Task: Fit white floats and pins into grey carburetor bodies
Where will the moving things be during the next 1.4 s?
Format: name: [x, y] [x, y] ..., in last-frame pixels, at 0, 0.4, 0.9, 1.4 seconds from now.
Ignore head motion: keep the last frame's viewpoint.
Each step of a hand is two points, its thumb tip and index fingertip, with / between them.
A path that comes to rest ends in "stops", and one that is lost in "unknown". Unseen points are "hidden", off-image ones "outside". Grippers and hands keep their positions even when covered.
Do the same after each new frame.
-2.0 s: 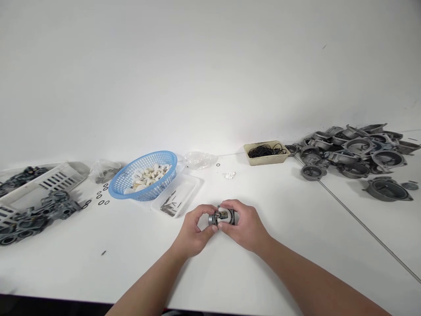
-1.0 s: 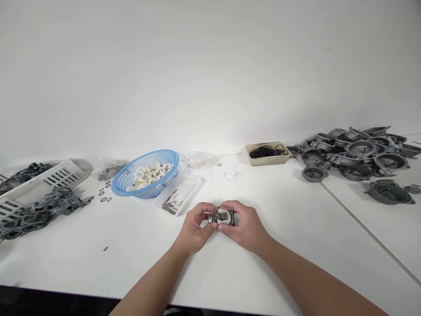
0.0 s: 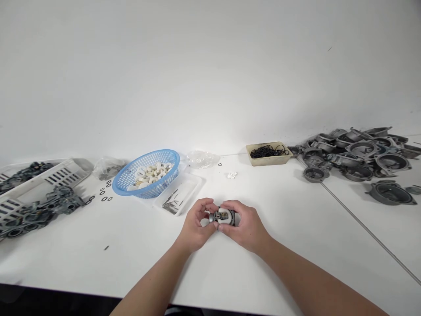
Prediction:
left hand: [218, 221]/[213, 203] [219, 233]/[213, 200] [221, 234]/[218, 203] [219, 231]/[216, 202]
right hand: [221, 225]/[222, 208] [224, 226]/[222, 207] [224, 233]/[220, 204] [226, 232]/[228, 202]

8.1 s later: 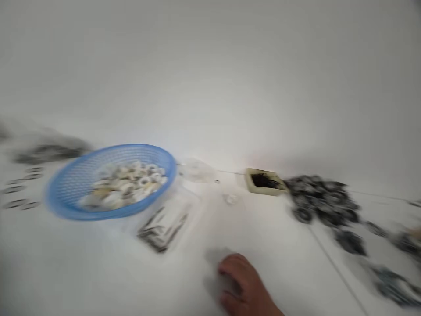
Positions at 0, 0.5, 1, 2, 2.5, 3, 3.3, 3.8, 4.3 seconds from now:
grey carburetor body: hidden hidden [204, 248] [235, 272] [237, 274] [227, 265] stops
right hand: [218, 294]/[216, 273] [229, 300]/[222, 277] outside/[248, 249] [247, 313]/[240, 257] [234, 296]/[235, 250] [228, 290]/[227, 248] [228, 288]/[227, 245] [228, 288]/[229, 244] [230, 289]/[230, 243]

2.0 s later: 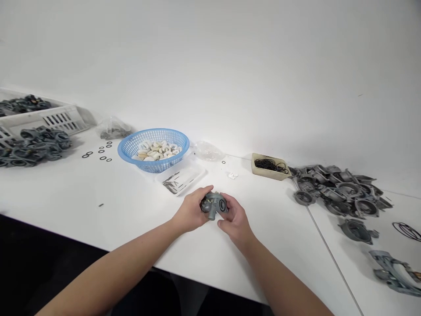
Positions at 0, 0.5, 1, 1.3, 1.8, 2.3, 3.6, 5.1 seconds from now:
left hand: [211, 212]/[214, 188] [211, 209]/[216, 193] [205, 215]/[212, 203] [204, 217]/[213, 203] [203, 216]/[210, 203] [204, 215]/[208, 203] [203, 220]/[207, 218] [173, 189]/[181, 190]

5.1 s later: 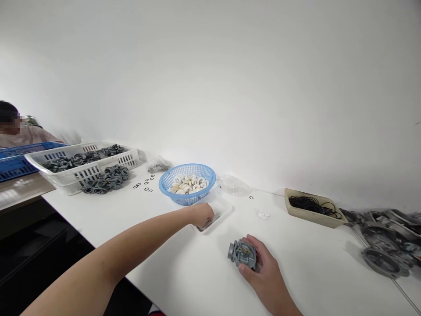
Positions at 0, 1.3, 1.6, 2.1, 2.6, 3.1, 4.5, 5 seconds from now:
left hand: [201, 223]/[208, 224] [203, 221]/[208, 221] [203, 221]/[209, 220] [203, 221]/[209, 222] [202, 214]/[209, 213] [197, 217]/[202, 222] [202, 214]/[206, 215] [224, 226]/[225, 229]

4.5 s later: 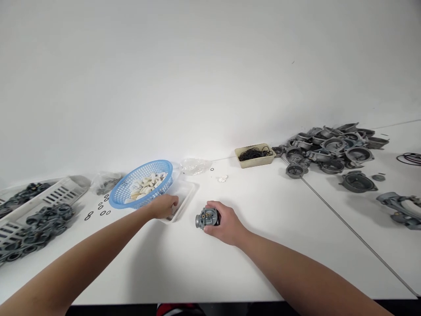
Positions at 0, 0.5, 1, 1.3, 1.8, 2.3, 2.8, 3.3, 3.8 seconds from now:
small metal pin: hidden [183, 210] [167, 227] [172, 228] [182, 227] [186, 227] [187, 231] [186, 234] hidden
left hand: [168, 208]/[174, 207] [183, 209]/[184, 211] [165, 225]/[166, 226] [171, 224]/[171, 228] [182, 223]/[182, 224] [187, 226]/[186, 228] [189, 228]/[187, 230] [189, 235]/[185, 229] [185, 246]/[183, 228]

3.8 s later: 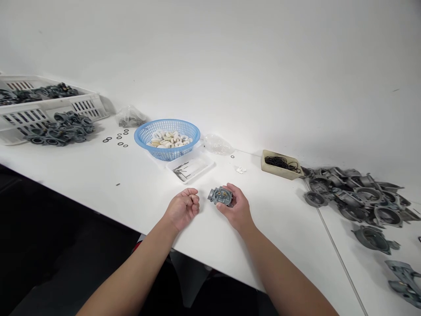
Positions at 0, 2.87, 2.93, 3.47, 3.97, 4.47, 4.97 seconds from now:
white horseshoe-shaped float: hidden hidden hidden [170, 131] [186, 127] [233, 227] [240, 220]

